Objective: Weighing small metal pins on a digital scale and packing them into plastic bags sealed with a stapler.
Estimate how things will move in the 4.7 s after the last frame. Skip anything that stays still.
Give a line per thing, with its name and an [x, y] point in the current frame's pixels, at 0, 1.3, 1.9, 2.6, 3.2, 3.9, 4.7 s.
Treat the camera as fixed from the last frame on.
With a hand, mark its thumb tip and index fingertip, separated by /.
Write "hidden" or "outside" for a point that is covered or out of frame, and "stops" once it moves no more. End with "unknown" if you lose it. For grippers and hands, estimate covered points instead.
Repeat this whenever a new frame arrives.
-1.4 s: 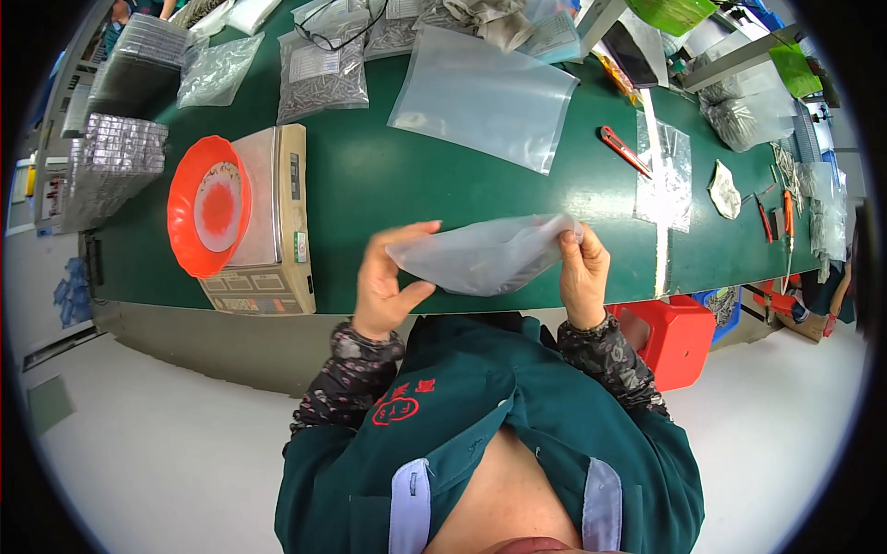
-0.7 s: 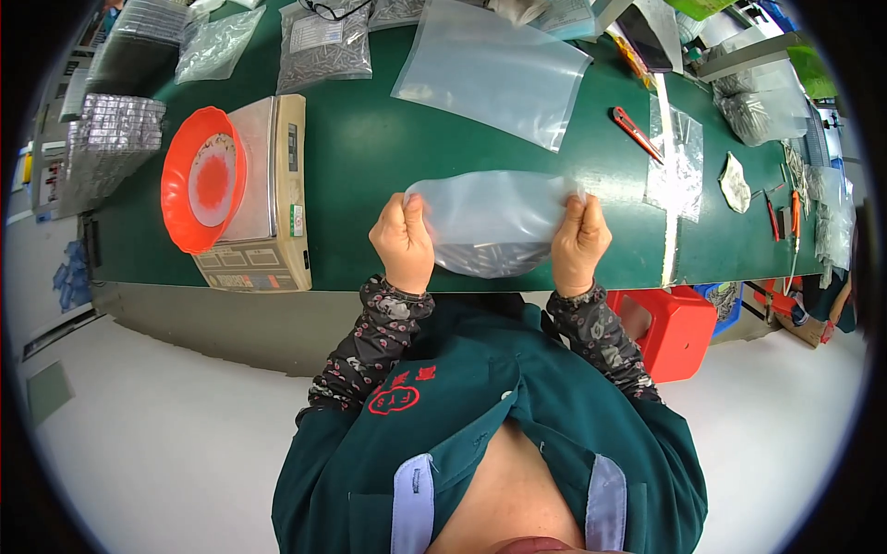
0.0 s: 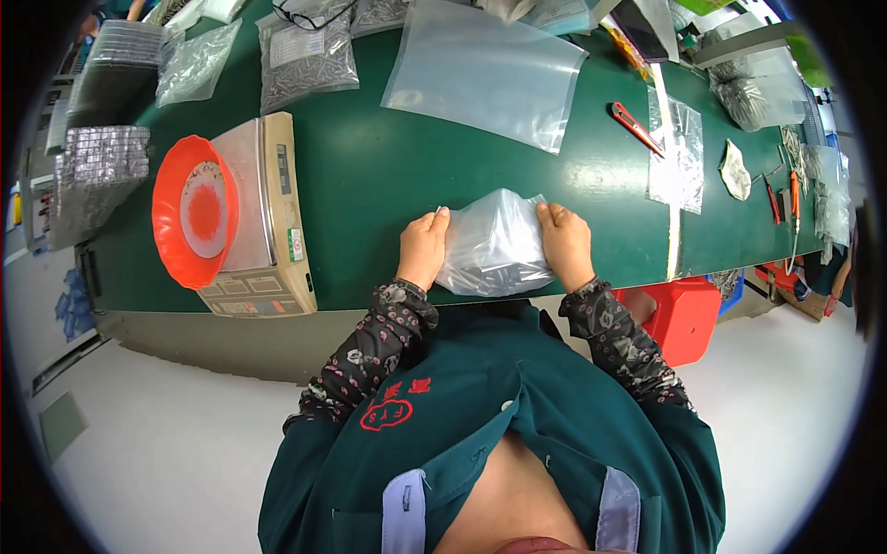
clear bag of metal pins: [493, 247] [500, 255] [504, 255] [505, 256] [504, 258] stops
left hand: [444, 210]/[440, 236] [423, 226]/[431, 250] [421, 229]/[415, 259] [438, 263]/[436, 243] [432, 262]/[425, 255] [420, 261]/[438, 258] [435, 270]/[438, 258]
right hand: [540, 206]/[546, 223] [566, 215]/[562, 240] [585, 231]/[590, 249] [584, 249]/[573, 226] [593, 242]/[588, 236] [587, 245]/[570, 234] [585, 245]/[574, 237]

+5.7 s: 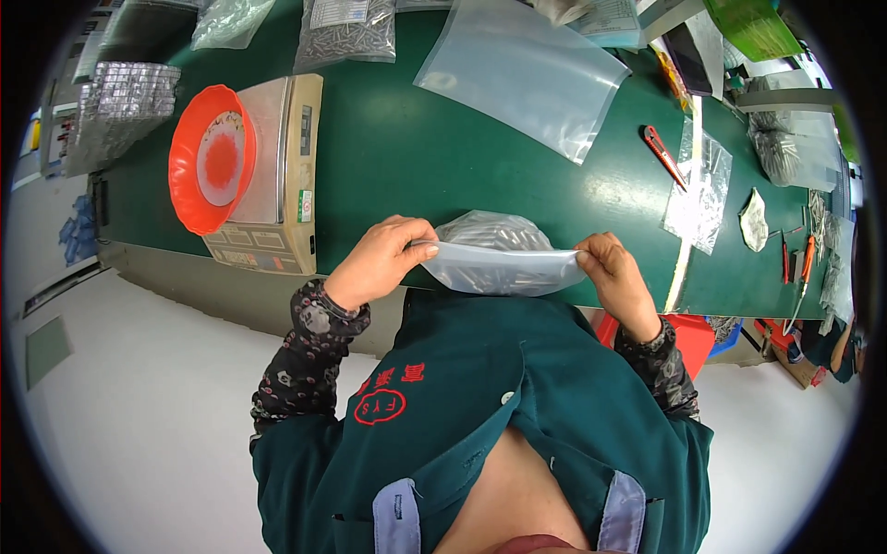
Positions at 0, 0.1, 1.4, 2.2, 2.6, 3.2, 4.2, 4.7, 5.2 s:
clear bag of metal pins: [499, 255] [500, 255] [514, 253] [565, 229] [542, 273] [506, 248] [487, 245] stops
black stapler: hidden hidden hidden hidden hidden [640, 210] [561, 186] [567, 188] [504, 178]
left hand: [434, 252]/[428, 247] [438, 255]/[432, 248] [512, 240]/[507, 224] [542, 232]/[543, 218] [533, 271]/[529, 256] [513, 229]/[508, 215] [516, 228]/[515, 210] [444, 224]/[435, 214] [445, 225]/[437, 216]
right hand: [580, 258]/[577, 254] [581, 258]/[578, 256] [590, 241]/[594, 238] unknown

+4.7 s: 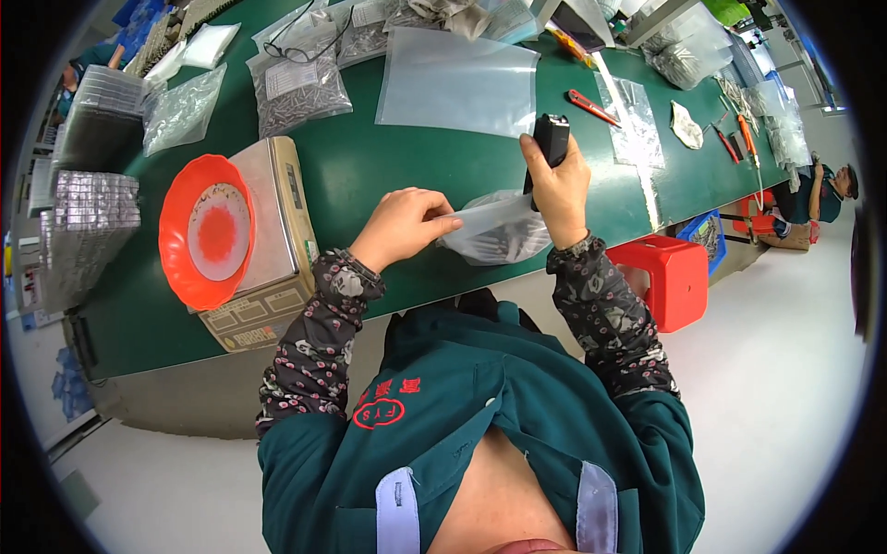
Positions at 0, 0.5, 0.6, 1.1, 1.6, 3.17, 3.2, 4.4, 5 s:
clear bag of metal pins: [499, 231] [502, 230] [500, 231] [520, 225] [516, 224] [433, 156] [435, 155] [425, 146] [425, 146]
black stapler: [547, 155] [499, 163] [503, 163] [464, 173] [602, 155] hidden hidden hidden [608, 187]
empty translucent plastic bag: [459, 83] [459, 83] [459, 83] [459, 83] [459, 83] [457, 69] [459, 72] [457, 58] [478, 71]
left hand: [460, 227]/[446, 224] [462, 225]/[450, 223] [456, 230]/[447, 224] [434, 228]/[426, 223] [491, 278]/[468, 215] [423, 171]/[388, 141] [432, 174]/[398, 135] [435, 89]/[397, 48] [511, 116]/[487, 79]
right hand: [523, 139]/[541, 149] [469, 153]/[493, 160] [473, 152]/[496, 159] [431, 167]/[459, 169] [589, 156]/[608, 151] [513, 95]/[527, 79] [522, 81]/[537, 63] [513, 57]/[507, 62] [622, 107]/[609, 76]

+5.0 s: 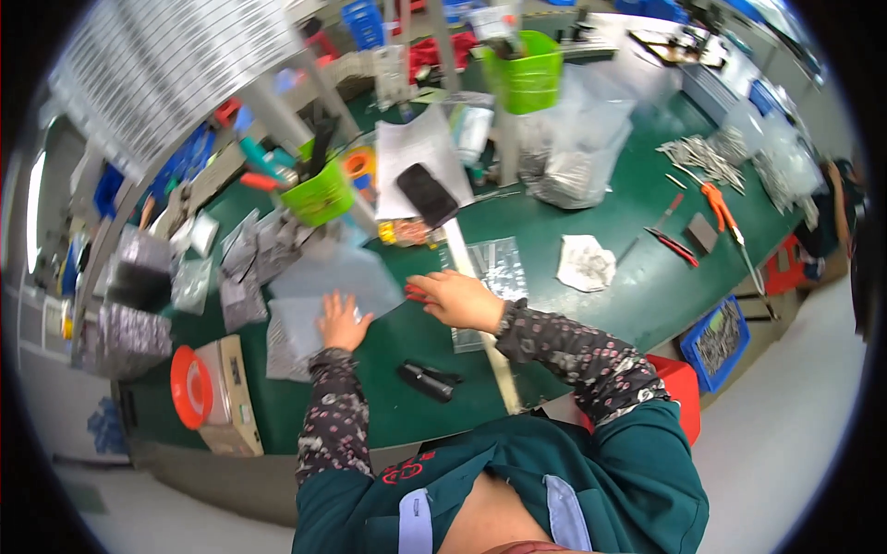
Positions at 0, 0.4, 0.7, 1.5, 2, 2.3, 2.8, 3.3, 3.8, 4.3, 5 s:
empty translucent plastic bag: [333, 291] [340, 321] stops
clear bag of metal pins: [579, 152] [579, 152] [581, 148] [555, 297] [177, 412] [139, 407] [163, 395] stops
left hand: [368, 322]/[348, 292] [495, 247]/[504, 210] [555, 167]/[569, 136] [471, 315]/[457, 314] [138, 422]/[134, 418] [118, 405]/[123, 407] [146, 403]/[149, 402] [143, 420]/[124, 403] [174, 472]/[165, 465] [203, 456]/[192, 447] [289, 373]/[286, 363]
right hand: [433, 311]/[412, 281] [637, 155]/[625, 122] [620, 155]/[614, 138] [662, 264]/[645, 247] [189, 403]/[175, 394] [134, 386]/[137, 381] [166, 380]/[164, 373] [185, 403]/[164, 382] [290, 461]/[285, 451] [390, 499]/[385, 488] [447, 475]/[452, 466]

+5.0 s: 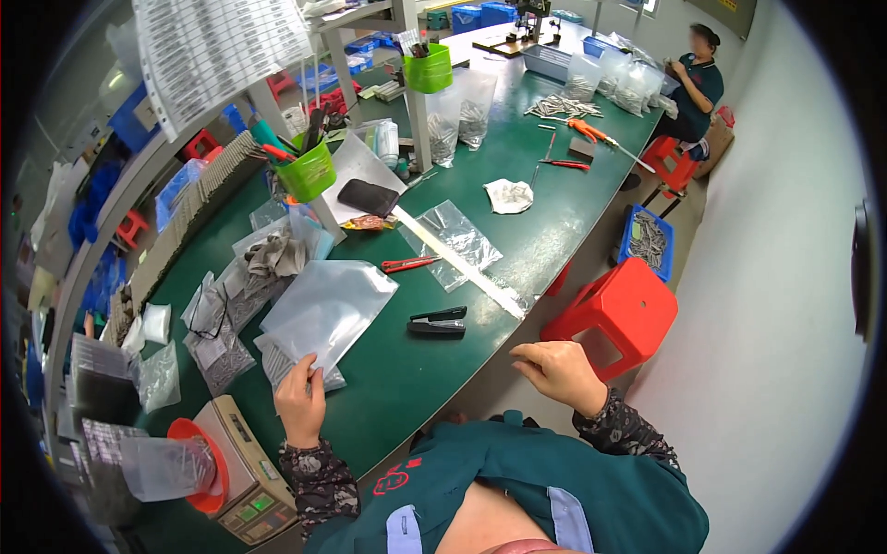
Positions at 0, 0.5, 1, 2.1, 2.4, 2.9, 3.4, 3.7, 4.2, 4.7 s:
left hand: [315, 372]/[309, 360] [415, 238]/[416, 224] [491, 82]/[489, 75] [461, 78]/[457, 66] [503, 121]/[497, 104] [508, 204]/[495, 194] [507, 292]/[490, 290] [410, 370]/[391, 373] [328, 305]/[309, 297] [296, 495]/[275, 493]
right hand: [519, 369]/[517, 357] [544, 275]/[542, 267] [583, 199]/[583, 200] [579, 196]/[579, 190] [584, 201]/[583, 198] [591, 200]/[589, 196] [611, 206]/[607, 203] [603, 209]/[600, 208] [584, 256]/[580, 254] [501, 260]/[494, 260]

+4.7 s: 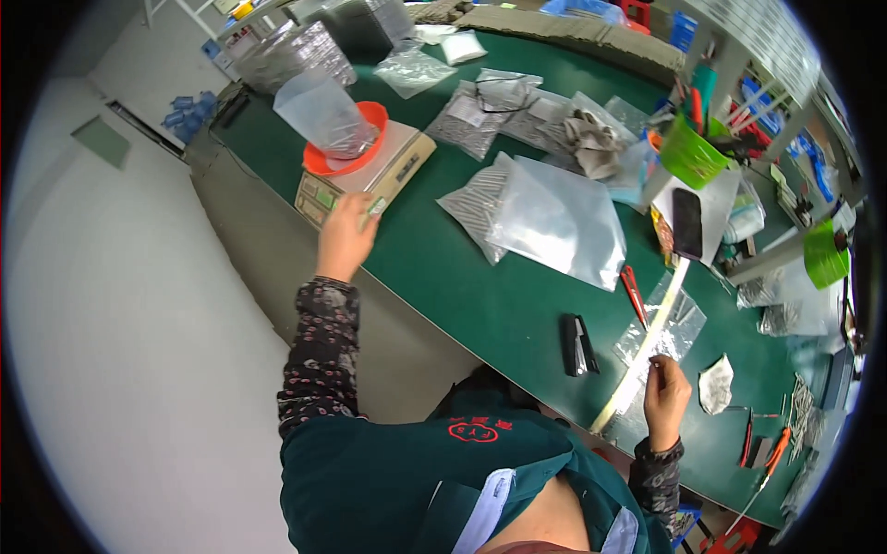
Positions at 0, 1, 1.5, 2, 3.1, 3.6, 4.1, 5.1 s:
clear bag of metal pins: [327, 116] [335, 107] [379, 57] [612, 221] [639, 232] stops
clear bag of metal pins: [790, 313] [790, 313] [790, 313] [790, 313] [790, 313] [790, 313] [790, 284] [744, 410]
left hand: [373, 217]/[368, 197] [303, 99]/[300, 103] [324, 36]/[324, 42] [574, 192]/[565, 189] [598, 208]/[629, 180] [744, 336]/[760, 324] [787, 320]/[797, 297] [719, 428]/[723, 417]
right hand: [655, 369]/[655, 362] [348, 92]/[356, 90] [423, 28]/[440, 34] [661, 239]/[670, 249] [722, 332]/[730, 319] [813, 304]/[816, 300] [796, 265]/[798, 264] [792, 414]/[785, 423]

